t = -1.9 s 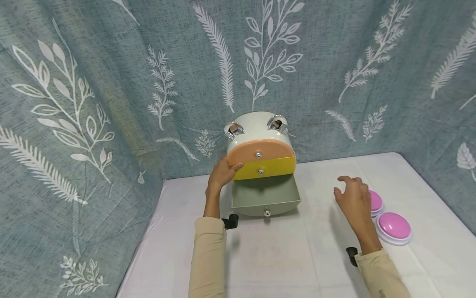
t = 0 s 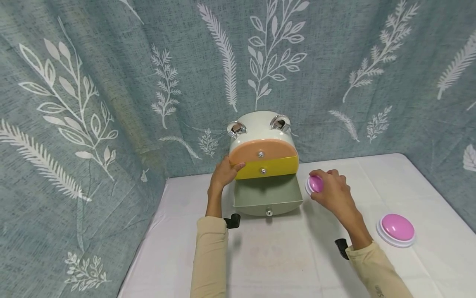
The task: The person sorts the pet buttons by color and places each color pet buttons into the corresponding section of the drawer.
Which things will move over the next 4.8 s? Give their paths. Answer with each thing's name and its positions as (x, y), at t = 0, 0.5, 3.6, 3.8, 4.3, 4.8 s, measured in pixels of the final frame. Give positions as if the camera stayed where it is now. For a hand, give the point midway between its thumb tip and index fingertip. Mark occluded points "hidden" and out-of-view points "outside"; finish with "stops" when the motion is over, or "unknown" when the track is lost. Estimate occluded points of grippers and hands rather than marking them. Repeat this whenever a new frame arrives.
pink pet button: (317, 185) (273, 188) (263, 189) stops
pink pet button: (396, 229) (396, 229) (366, 208) (339, 196) (288, 185) (276, 193)
right hand: (300, 183) (260, 186) (350, 203) (324, 192) (275, 184) (266, 194)

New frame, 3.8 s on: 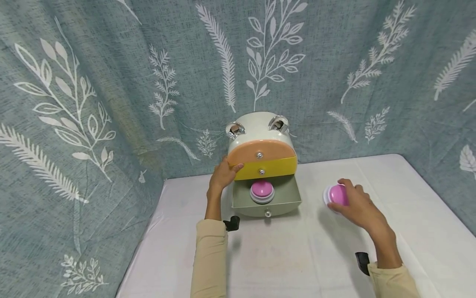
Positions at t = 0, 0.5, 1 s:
pink pet button: (338, 197) (286, 186) (275, 194)
right hand: (322, 192) (273, 185) (264, 195)

